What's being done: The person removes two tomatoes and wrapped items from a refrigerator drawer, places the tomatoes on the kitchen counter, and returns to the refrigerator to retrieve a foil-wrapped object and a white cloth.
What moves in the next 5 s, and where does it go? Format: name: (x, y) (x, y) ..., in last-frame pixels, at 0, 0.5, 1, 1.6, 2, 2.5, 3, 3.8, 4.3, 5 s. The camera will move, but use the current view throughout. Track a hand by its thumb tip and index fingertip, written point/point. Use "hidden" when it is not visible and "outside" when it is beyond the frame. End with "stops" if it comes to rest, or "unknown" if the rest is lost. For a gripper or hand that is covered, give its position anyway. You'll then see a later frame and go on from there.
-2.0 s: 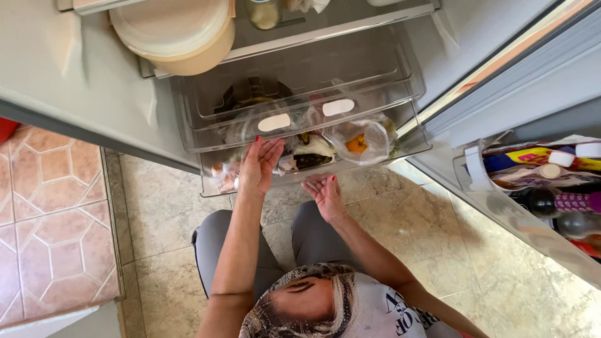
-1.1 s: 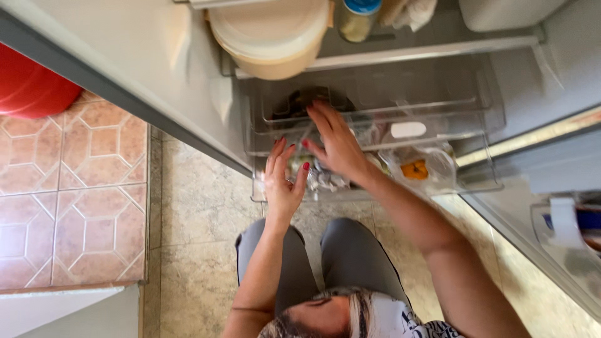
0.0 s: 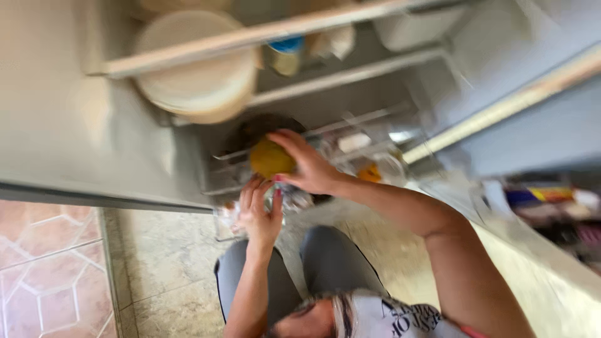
large green-orange citrus fruit: (270, 159) (385, 192) (392, 175) (393, 176) (400, 173) (409, 162) (393, 172) (399, 169) (428, 176) (435, 175)
thin plastic bag with small citrus fruit: (377, 171) (377, 171) (375, 176) (372, 182) (371, 185) (376, 179) (374, 177) (385, 177) (398, 190) (399, 179)
left hand: (279, 191)/(273, 182) (384, 223)/(370, 171) (381, 209)/(358, 162) (368, 174)/(347, 166) (365, 192)/(361, 182) (355, 203)/(356, 184) (348, 190)/(350, 171) (366, 206)/(374, 168) (370, 223)/(386, 183) (375, 207)/(374, 168)
right hand: (277, 177)/(271, 131) (399, 206)/(388, 162) (396, 196)/(406, 163) (392, 193)/(395, 152) (401, 180)/(405, 152) (403, 176)/(424, 144) (383, 190)/(386, 159) (388, 183)/(401, 162) (429, 192)/(446, 161) (437, 189)/(457, 165)

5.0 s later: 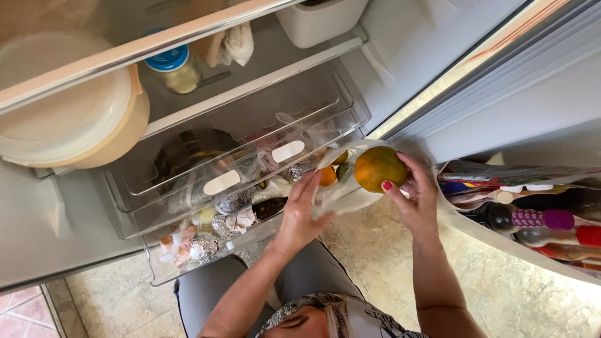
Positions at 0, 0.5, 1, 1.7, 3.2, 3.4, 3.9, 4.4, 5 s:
large green-orange citrus fruit: (380, 169) (364, 164) (345, 157) (335, 154) (341, 176) stops
thin plastic bag with small citrus fruit: (346, 178) (347, 162) (341, 171) (330, 170) (338, 194) stops
dark cucumber in plastic wrap: (207, 189) (207, 189) (207, 189) (207, 189) (207, 189) (207, 189) (223, 185) (254, 242) (276, 222)
left hand: (328, 209)/(319, 170) (335, 190)/(332, 174) (336, 180)/(329, 162) (332, 194)/(332, 178) (178, 211)/(181, 187) (173, 209)/(176, 180) (173, 199)/(174, 182) (171, 199)/(173, 185) (244, 234)/(209, 196)
right hand: (385, 183)/(401, 155) (355, 170)/(376, 145) (333, 148)/(352, 136) (334, 162)/(329, 142) (287, 204)/(284, 183) (276, 202)/(279, 164) (250, 199)/(262, 183) (298, 248)/(290, 213) (303, 243)/(308, 195)

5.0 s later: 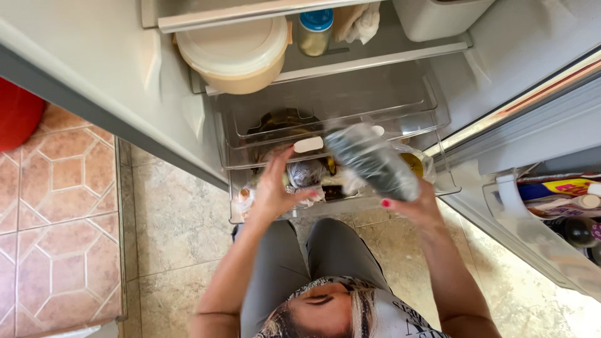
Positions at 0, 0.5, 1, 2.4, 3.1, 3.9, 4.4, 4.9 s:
dark cucumber in plastic wrap: (371, 162) (311, 156) (316, 41) hidden hidden hidden hidden hidden
foil-wrapped half with a flat face: (273, 206) (273, 206) (273, 206) (273, 206) (273, 206) (276, 208) (255, 197) (249, 206)
left hand: (312, 192)/(294, 151) (326, 178)/(312, 164) (326, 112)/(303, 73) (273, 111)/(270, 83) (242, 207)/(249, 202) (249, 204)/(252, 199) (243, 200)/(246, 183) (243, 208)/(234, 194)
right hand: (370, 205)/(384, 167) (326, 195)/(344, 152) (319, 90)/(358, 46) (333, 58)/(355, 26) (309, 209)/(305, 204) (283, 216)/(276, 201) (285, 195)/(274, 178) (294, 194)/(290, 200)

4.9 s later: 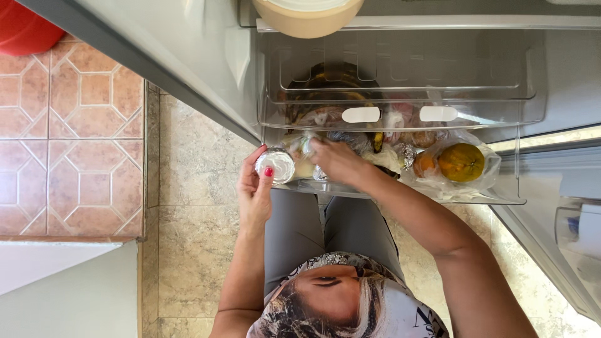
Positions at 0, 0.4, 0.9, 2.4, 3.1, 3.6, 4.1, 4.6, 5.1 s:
foil-wrapped half with a flat face: (275, 166) (278, 165) (301, 155) (309, 167) (362, 165) (356, 150) (332, 136) (302, 147) (294, 155)
small foil-wrapped piece: (319, 169) (351, 143) (287, 165) (291, 169) (338, 162) (334, 149) (310, 142) (284, 160) (279, 168)
dark plantain half with paper wrap: (387, 173) (387, 173) (387, 173) (396, 148) (424, 132) (426, 95) (426, 72) (438, 80) (438, 80)
left hand: (268, 168)/(260, 149) (272, 166)/(264, 147) (292, 157)/(288, 140) (299, 160)/(295, 140) (360, 160)/(341, 125) (357, 154)/(333, 114) (323, 149)/(304, 116) (287, 153)/(272, 130) (289, 161)/(268, 136)
right hand: (325, 161)/(318, 166) (362, 154)/(362, 132) (350, 168)/(346, 145) (400, 137)/(393, 137) (425, 130)/(422, 110) (413, 104)/(425, 76) (414, 86)/(425, 57) (412, 150)/(412, 140) (347, 169)/(347, 136)

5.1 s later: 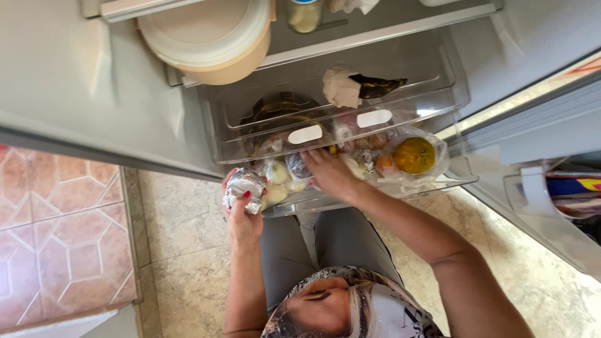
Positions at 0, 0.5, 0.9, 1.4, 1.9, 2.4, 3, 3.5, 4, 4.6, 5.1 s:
foil-wrapped half with a flat face: (245, 186) (258, 184) (261, 183) (241, 184) (224, 203) (216, 212) (228, 211) (253, 205) (249, 197) (271, 96) (266, 100)
small foil-wrapped piece: (242, 200) (251, 199) (254, 200) (237, 206) (222, 224) (216, 232) (230, 231) (251, 224) (248, 216) (262, 161) (274, 116)
clear plastic crisper drawer: (346, 172) (346, 172) (346, 172) (346, 172) (346, 172) (346, 172) (346, 172) (346, 172) (345, 182) (347, 186) (343, 188)
left hand: (250, 191)/(227, 173) (262, 192)/(247, 169) (264, 193)/(247, 169) (242, 196)/(225, 174) (185, 224)/(208, 188) (185, 225)/(201, 196) (201, 218)/(213, 196) (226, 212)/(240, 188) (232, 200)/(234, 179) (295, 118)/(282, 84) (305, 147)/(298, 129)
right hand: (311, 186)/(303, 155) (307, 212)/(306, 192) (390, 163)/(381, 151) (353, 185)/(329, 166) (313, 196)/(291, 175) (287, 201)/(269, 190) (315, 219)/(312, 201) (336, 201)/(339, 178) (332, 213)/(340, 211) (334, 223)/(338, 221) (356, 162)/(345, 143)

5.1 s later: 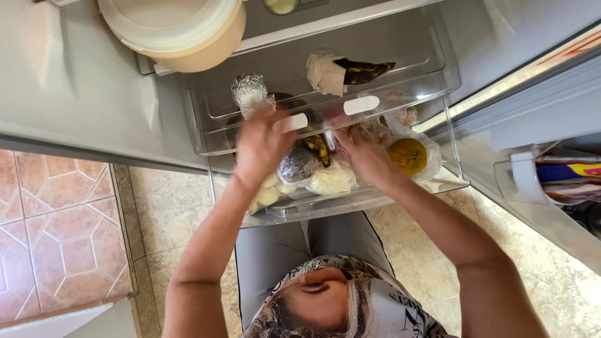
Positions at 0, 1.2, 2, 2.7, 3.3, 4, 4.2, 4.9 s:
purple vegetable in cling film: (298, 164) (298, 164) (298, 164) (298, 164) (290, 165) (284, 168) (271, 169) (262, 186)
pale cabbage piece in plastic: (332, 178) (332, 178) (332, 178) (332, 178) (332, 178) (320, 176) (325, 174) (358, 170)
left hand: (291, 136)/(283, 117) (334, 139)/(332, 134) (333, 139)/(328, 130) (336, 149)/(332, 140) (308, 174)/(309, 148) (284, 186)/(294, 149) (273, 189)/(275, 148) (278, 202)/(254, 156)
right hand: (344, 151)/(333, 132) (342, 136)/(339, 132) (339, 139)/(333, 128) (341, 141)/(339, 140) (327, 162)/(340, 153) (312, 191)/(341, 158) (315, 189)/(343, 151) (360, 191)/(371, 146)

